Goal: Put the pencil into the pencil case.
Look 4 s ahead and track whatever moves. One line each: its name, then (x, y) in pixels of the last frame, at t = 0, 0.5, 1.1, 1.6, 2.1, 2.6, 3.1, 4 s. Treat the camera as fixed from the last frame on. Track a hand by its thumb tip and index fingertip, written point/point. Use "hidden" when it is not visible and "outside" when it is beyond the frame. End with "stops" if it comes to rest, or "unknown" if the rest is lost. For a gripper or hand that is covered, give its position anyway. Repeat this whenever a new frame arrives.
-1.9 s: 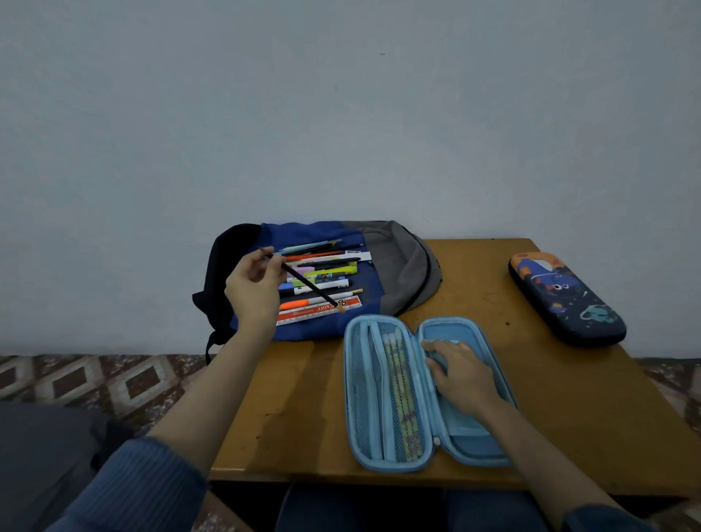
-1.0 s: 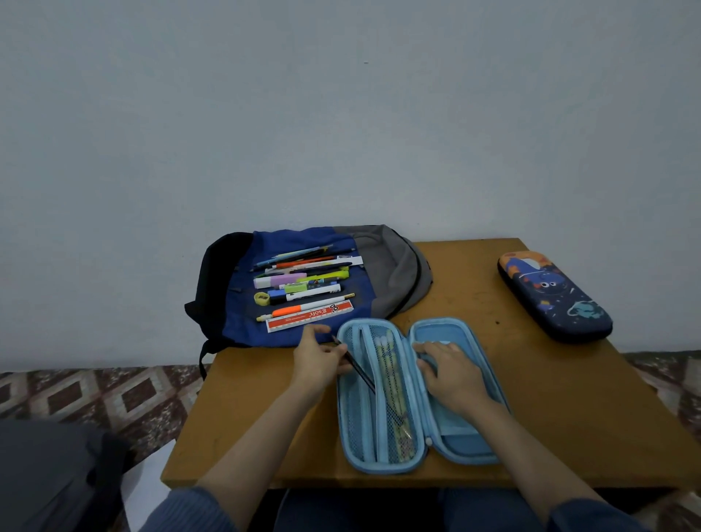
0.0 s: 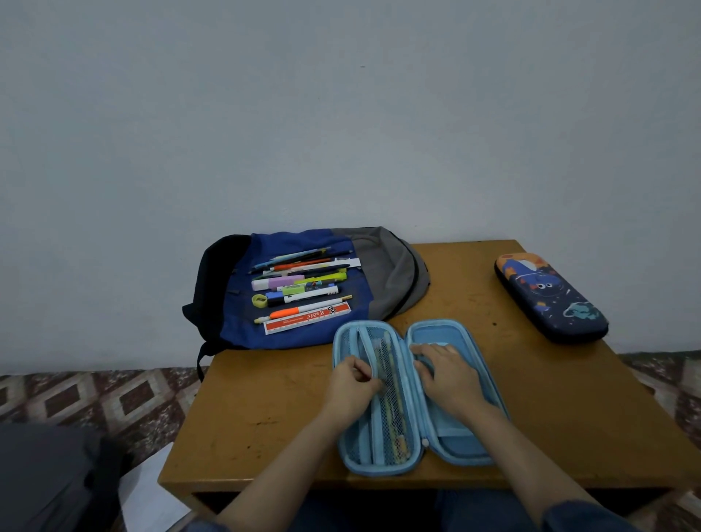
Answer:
yellow pencil: (305, 308) (305, 308) (305, 308) (305, 305) (274, 285) (303, 306) (324, 336) (370, 393)
left hand: (379, 381)/(370, 375) (348, 347)/(345, 334) (263, 331)/(266, 305) (264, 319)/(265, 310) (253, 278)/(253, 278) (282, 267)/(269, 253) (293, 301)/(284, 289) (349, 346)/(338, 336)

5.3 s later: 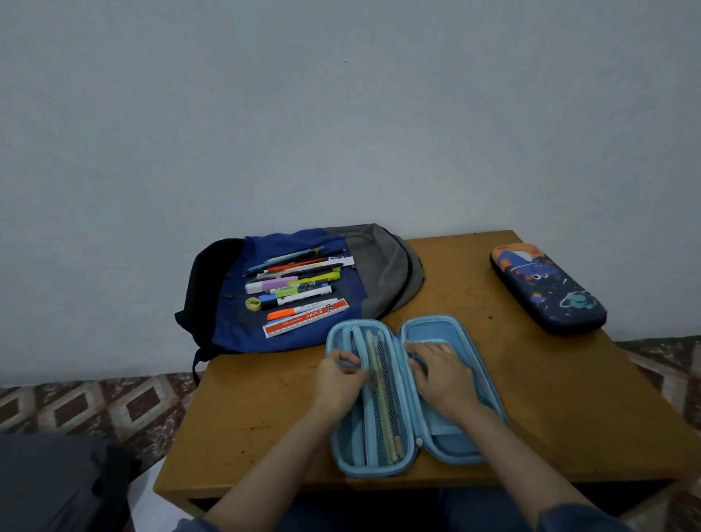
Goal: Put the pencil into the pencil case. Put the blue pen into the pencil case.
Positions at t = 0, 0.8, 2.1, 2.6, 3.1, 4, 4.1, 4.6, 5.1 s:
yellow pencil: (382, 399) (385, 416) stops
blue capped pen: hidden hidden (238, 304) (238, 304) (238, 304) (238, 304) (243, 309) (243, 271) (347, 298)
yellow highlighter: (317, 279) (317, 279) (317, 279) (330, 293) (332, 293) (319, 283) stops
lilac highlighter: (272, 284) (272, 284) (272, 284) (271, 299) (270, 288) stops
green wrapped eraser: (286, 292) (286, 292) (286, 292) (292, 310) (292, 297) stops
left hand: (366, 370)/(358, 363) (273, 338)/(256, 316) (272, 347)/(259, 325) (272, 351)/(259, 328) (272, 347)/(257, 322) (271, 348)/(257, 325) (270, 350)/(258, 328) (273, 351)/(258, 327) (351, 363)/(343, 340)
right hand: (409, 352)/(403, 336) (383, 331)/(381, 324) (267, 303)/(281, 281) (271, 314)/(283, 286) (305, 341)/(284, 323) (285, 319)/(282, 310) (283, 335)/(281, 326) (278, 279)/(282, 274) (365, 283)/(365, 252)

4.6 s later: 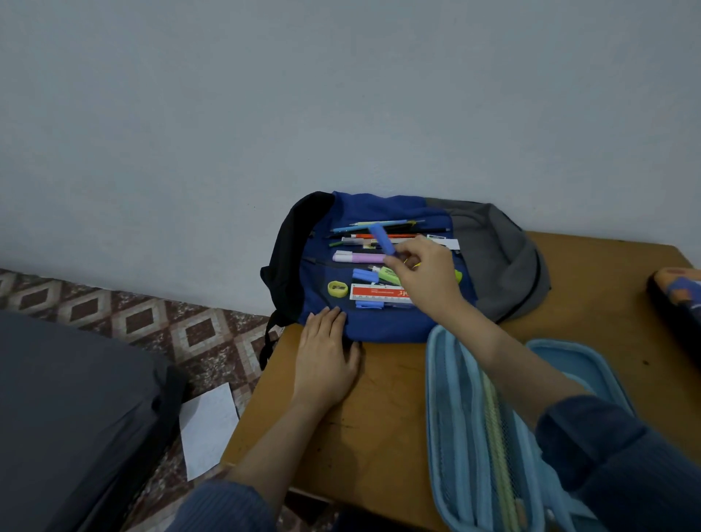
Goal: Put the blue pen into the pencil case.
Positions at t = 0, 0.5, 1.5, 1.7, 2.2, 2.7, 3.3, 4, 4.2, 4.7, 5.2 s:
blue capped pen: (398, 257) (544, 331) (601, 382) (590, 383) (574, 429) (574, 451) (567, 449) stops
blue capped pen: (396, 305) (396, 305) (396, 305) (396, 305) (396, 305) (396, 305) (396, 305) (399, 310) (399, 305) (516, 298) (600, 360)
left hand: (357, 335)/(343, 303) (460, 381)/(448, 346) (517, 424)/(508, 372) (517, 424)/(508, 371) (518, 423)/(509, 370) (522, 425)/(512, 372) (353, 353)/(348, 321) (360, 351)/(351, 319) (361, 351)/(351, 320) (370, 349)/(359, 315) (519, 429)/(508, 376)
right hand: (384, 256)/(388, 250) (499, 287)/(507, 245) (553, 327)/(563, 297) (554, 330)/(554, 306) (535, 365)/(528, 347) (536, 385)/(531, 372) (463, 313)/(454, 316) (400, 310)/(400, 295) (401, 302)/(398, 294) (494, 292)/(515, 220) (575, 320)/(592, 284)

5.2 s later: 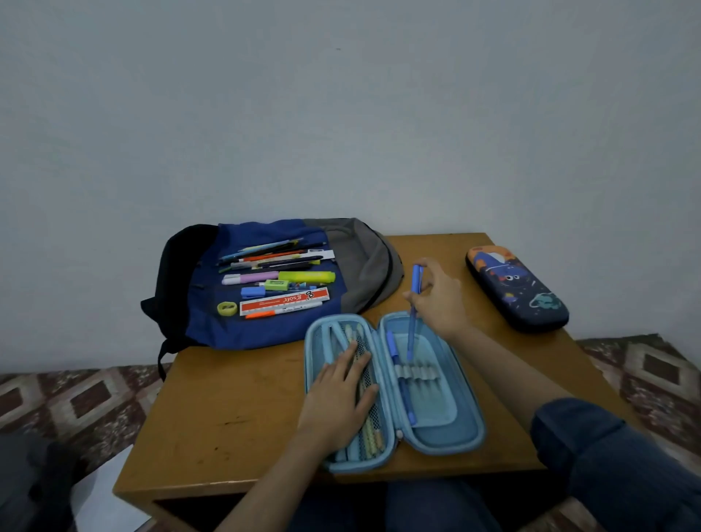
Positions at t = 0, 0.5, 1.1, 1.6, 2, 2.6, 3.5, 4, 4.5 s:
blue capped pen: (413, 313) (405, 325) (409, 380) stops
blue capped pen: (278, 292) (278, 292) (278, 292) (278, 292) (278, 292) (274, 290) (278, 248) (360, 273) (418, 307)
left hand: (377, 380)/(369, 345) (379, 382)/(371, 347) (378, 381)/(370, 346) (345, 328)/(331, 303) (251, 352)/(236, 328) (248, 350)/(236, 324) (250, 350)/(237, 325) (298, 336)/(288, 308) (380, 375)/(370, 338)
right hand: (405, 291)/(411, 264) (399, 300)/(402, 279) (400, 334)/(398, 336) (403, 320)/(397, 330) (336, 297)/(331, 304) (264, 292)/(261, 282) (280, 222)/(279, 218) (356, 246)/(365, 246) (422, 273)/(420, 260)

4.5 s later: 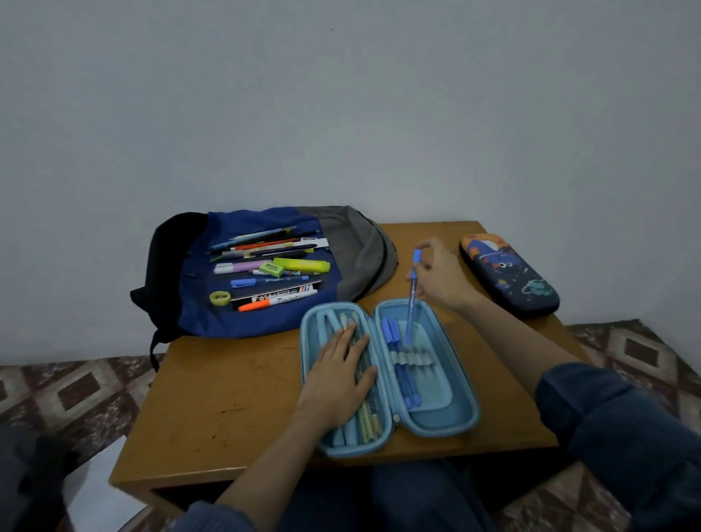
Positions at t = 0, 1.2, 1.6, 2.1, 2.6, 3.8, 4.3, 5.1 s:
blue capped pen: (413, 294) (408, 306) (406, 315) (412, 364) (413, 364) hidden hidden hidden
blue capped pen: (269, 281) (269, 281) (269, 281) (269, 281) (269, 281) (269, 281) (267, 287) (289, 257)
left hand: (375, 361)/(365, 325) (374, 360)/(365, 325) (374, 360)/(365, 324) (374, 360)/(366, 325) (373, 359)/(365, 324) (262, 339)/(254, 317) (262, 336)/(254, 314) (262, 347)/(262, 325)
right hand: (417, 260)/(414, 247) (412, 279)/(409, 267) (405, 288)/(400, 275) (402, 324)/(400, 324) (401, 331)/(399, 324) (271, 284)/(259, 276) (269, 279)/(261, 273) (285, 257)/(264, 217)

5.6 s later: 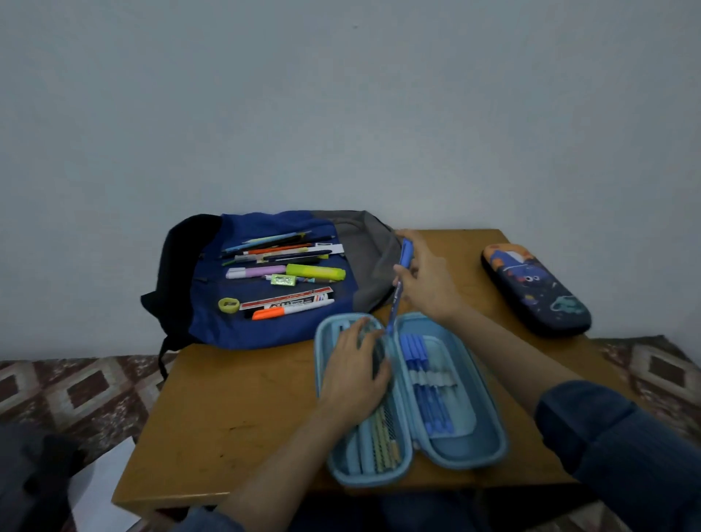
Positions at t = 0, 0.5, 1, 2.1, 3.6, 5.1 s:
blue capped pen: (399, 287) (436, 319) (447, 324) (441, 380) hidden (448, 382)
white capped pen: (298, 280) (298, 280) (298, 280) (298, 280) (298, 280) (372, 277)
left hand: (388, 348)/(381, 319) (405, 369)/(393, 336) (400, 366)/(392, 336) (400, 366)/(393, 335) (262, 350)/(247, 327) (278, 347)/(265, 321)
right hand: (397, 266)/(396, 233) (443, 300)/(438, 273) (440, 299)/(435, 277) (432, 335)/(426, 332) (296, 290)/(292, 289) (367, 279)/(371, 277)

